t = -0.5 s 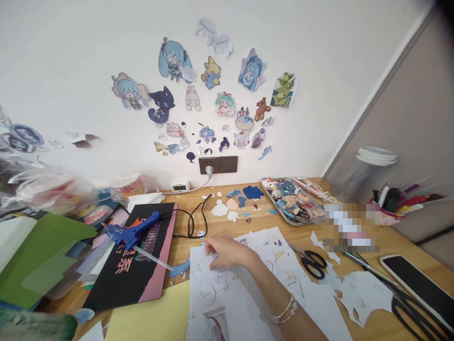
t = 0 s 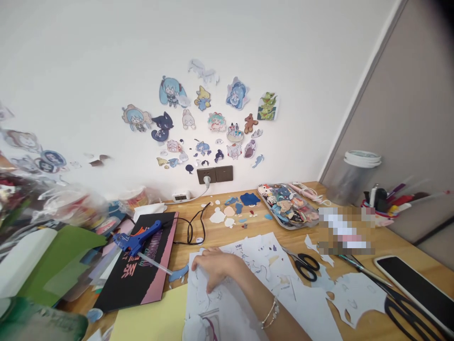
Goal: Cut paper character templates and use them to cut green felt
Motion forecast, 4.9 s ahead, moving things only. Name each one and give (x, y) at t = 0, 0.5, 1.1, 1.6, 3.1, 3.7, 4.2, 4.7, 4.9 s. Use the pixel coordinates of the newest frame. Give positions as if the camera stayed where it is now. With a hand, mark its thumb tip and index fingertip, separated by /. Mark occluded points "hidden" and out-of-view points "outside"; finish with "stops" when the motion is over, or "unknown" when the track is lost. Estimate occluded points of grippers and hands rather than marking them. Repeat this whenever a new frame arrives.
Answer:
white paper character cutout: (206, 272) (221, 247) (240, 218) (274, 213) (228, 218) (231, 215) stops
right hand: (209, 296)/(192, 271) (204, 256)/(192, 237) (246, 216)/(242, 204) (280, 209)/(275, 201) (232, 209)/(235, 204) (232, 203)/(235, 199) (236, 198)/(239, 196) (237, 196)/(241, 195) (234, 201)/(237, 199)

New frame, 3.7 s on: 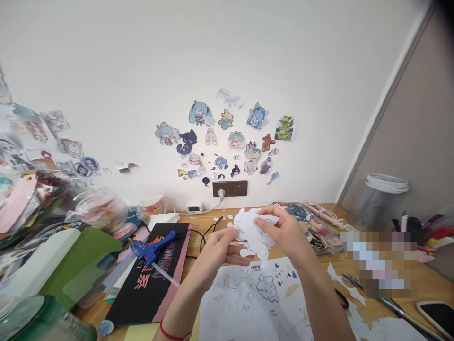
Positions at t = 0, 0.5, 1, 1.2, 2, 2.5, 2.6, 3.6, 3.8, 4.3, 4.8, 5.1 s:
left hand: (243, 228)/(250, 235) (246, 233)/(250, 239) (245, 236)/(248, 245) (245, 236)/(251, 242) (244, 239)/(251, 239) (240, 239)/(252, 229) (241, 237)/(251, 227) (254, 257)/(254, 223) (254, 265)/(258, 226) (244, 234)/(238, 207) (242, 232)/(242, 217) (241, 234)/(235, 215)
right hand: (256, 219)/(257, 215) (260, 215)/(261, 213) (262, 212)/(264, 212) (258, 217)/(259, 216) (253, 216)/(253, 217) (254, 216)/(253, 215) (253, 216)/(253, 216) (254, 215)/(254, 214) (257, 215)/(256, 214) (256, 214)/(256, 213) (259, 212)/(260, 212) (259, 213)/(259, 213)

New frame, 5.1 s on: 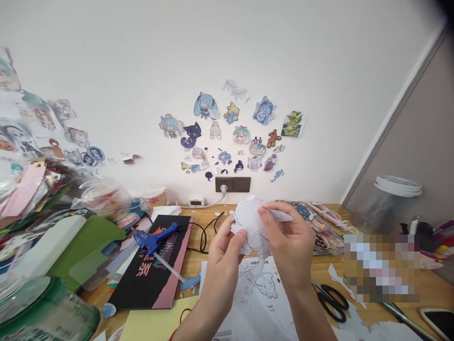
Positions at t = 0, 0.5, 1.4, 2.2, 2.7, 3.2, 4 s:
white paper character cutout: (253, 224) (253, 225) (253, 226) (248, 223) (247, 222) (239, 216) (234, 212)
left hand: (243, 228)/(238, 210) (238, 227)/(233, 211) (241, 228)/(239, 212) (236, 224)/(239, 213) (243, 220)/(251, 225) (237, 217)/(244, 223) (233, 214)/(237, 219)
right hand: (263, 208)/(263, 208) (265, 210)/(265, 209) (262, 211)/(262, 209) (259, 204)/(254, 204) (260, 204)/(258, 216) (246, 221)/(241, 217) (244, 226)/(243, 235)

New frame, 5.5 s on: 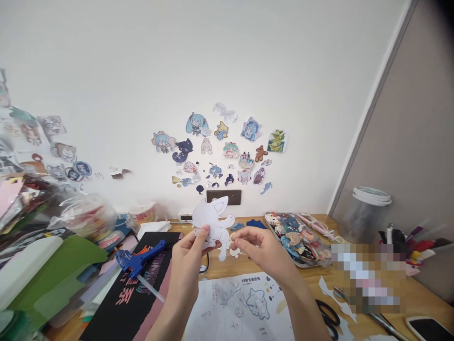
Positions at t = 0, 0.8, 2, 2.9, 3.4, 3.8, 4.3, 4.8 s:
white paper character cutout: (211, 222) (214, 223) (219, 223) (226, 227) (232, 227) (231, 231) (267, 258) (287, 307)
left hand: (210, 226)/(215, 233) (214, 226)/(218, 230) (216, 228)/(222, 231) (229, 235)/(228, 241) (234, 239)/(231, 243) (234, 241)/(231, 244) (265, 277)/(260, 277) (175, 293)/(172, 268)
right hand: (235, 238)/(233, 242) (232, 240)/(226, 243) (231, 234)/(227, 233) unknown

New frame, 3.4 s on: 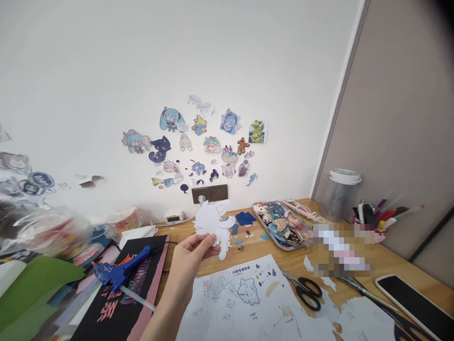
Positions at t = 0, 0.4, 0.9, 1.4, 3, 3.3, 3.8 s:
white paper character cutout: (214, 224) (214, 227) (251, 248) (276, 290) hidden hidden hidden
blue hot glue gun: (119, 272) (119, 272) (119, 272) (119, 272) (174, 242) (176, 244) hidden
black and pink book: (126, 291) (126, 291) (126, 291) (126, 291) (130, 293) (132, 295) (127, 266)
left hand: (216, 235)/(215, 239) (217, 237)/(215, 240) (249, 267)/(246, 267) (163, 298)/(158, 273) (104, 299)/(95, 292) (104, 303)/(97, 300) (107, 277)/(101, 273)

